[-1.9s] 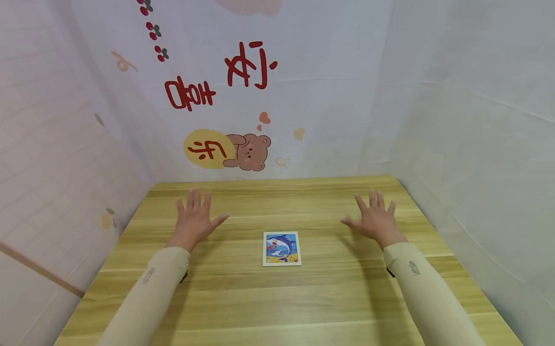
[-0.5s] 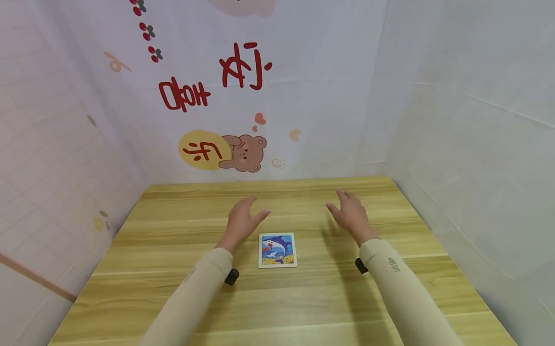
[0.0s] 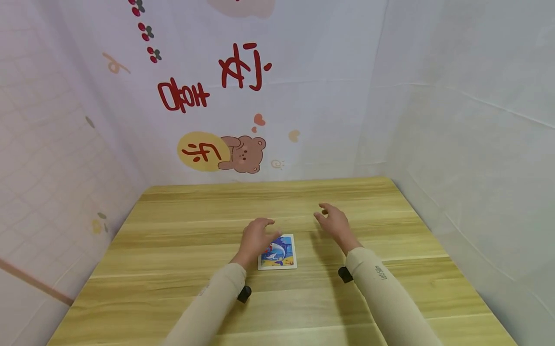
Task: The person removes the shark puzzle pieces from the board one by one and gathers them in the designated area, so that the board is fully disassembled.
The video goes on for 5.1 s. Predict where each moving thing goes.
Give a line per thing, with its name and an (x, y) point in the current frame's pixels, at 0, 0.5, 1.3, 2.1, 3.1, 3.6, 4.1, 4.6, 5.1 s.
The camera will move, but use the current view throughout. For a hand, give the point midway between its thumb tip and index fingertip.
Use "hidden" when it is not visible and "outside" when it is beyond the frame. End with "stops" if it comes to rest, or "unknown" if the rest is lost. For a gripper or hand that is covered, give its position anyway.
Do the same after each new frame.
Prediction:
light blue corner puzzle piece: (287, 241) (287, 241) (285, 241) (284, 241) (301, 241) (338, 241) (344, 242) stops
left hand: (278, 229) (279, 244) (279, 244) stops
right hand: (318, 210) (295, 232) (288, 244) (288, 242) (306, 240) (342, 240) (349, 241) stops

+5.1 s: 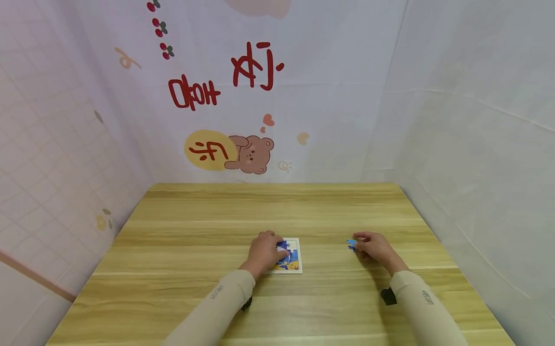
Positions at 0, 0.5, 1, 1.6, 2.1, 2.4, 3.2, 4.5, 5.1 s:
dark blue shark-back puzzle piece: (284, 245) (284, 245) (284, 245) (284, 245) (282, 244) (281, 242) (282, 243) (331, 242) (335, 244)
right hand: (356, 243) (329, 236) (292, 245) (289, 249) (288, 247) (286, 244) (285, 246) (337, 244) (340, 246)

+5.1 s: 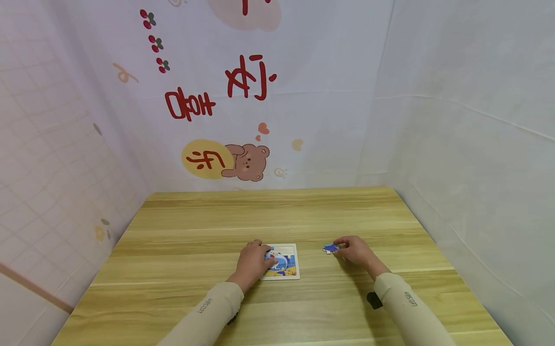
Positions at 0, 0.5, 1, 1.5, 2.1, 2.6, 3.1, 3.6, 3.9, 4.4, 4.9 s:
blue and white shark-snout puzzle piece: (268, 252) (268, 252) (268, 252) (268, 252) (268, 252) (268, 252) (267, 251) (267, 251) (268, 251) (278, 249) (298, 248)
right hand: (335, 251) (335, 252) (321, 244) (287, 247) (272, 253) (270, 255) (271, 252) (270, 250) (271, 250) (281, 249) (301, 247)

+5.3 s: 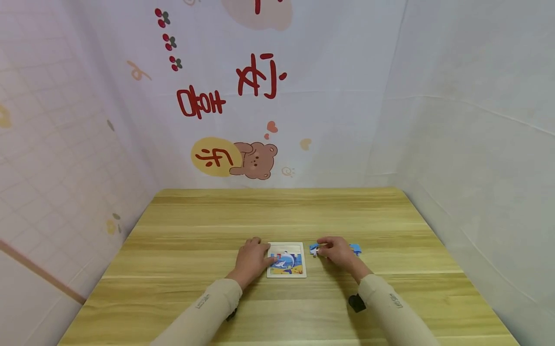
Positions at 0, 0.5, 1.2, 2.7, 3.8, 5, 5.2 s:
left hand: (272, 255) (273, 256) (273, 253) (290, 265) stops
right hand: (319, 249) (325, 251) (332, 242) (300, 259) (299, 260) stops

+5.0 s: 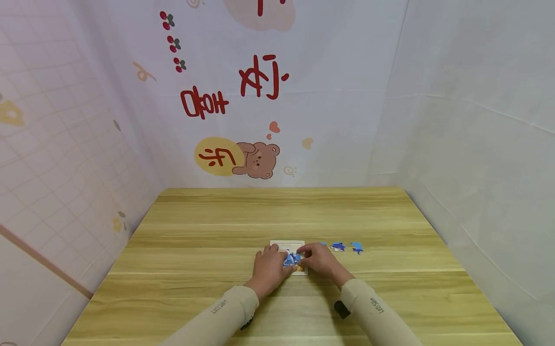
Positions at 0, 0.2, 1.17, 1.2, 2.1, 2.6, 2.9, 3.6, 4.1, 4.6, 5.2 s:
blue edge puzzle piece with dark stripe: (297, 258) (296, 259) (309, 258) (311, 258) (347, 263) (357, 265) (359, 265) (360, 263) stops
right hand: (298, 262) (297, 263) (311, 262) (313, 262) (352, 267) (362, 268) (364, 267) (365, 267) (366, 265) (341, 252) (297, 252)

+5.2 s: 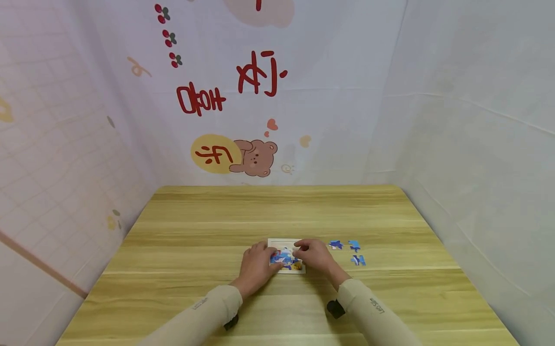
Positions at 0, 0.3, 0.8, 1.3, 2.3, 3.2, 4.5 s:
blue and white shark-belly puzzle piece: (286, 256) (286, 256) (285, 256) (286, 255) (295, 255) (333, 259) (338, 261)
right hand: (294, 252) (289, 257) (289, 257) (289, 259) (298, 257) (337, 262) (340, 261)

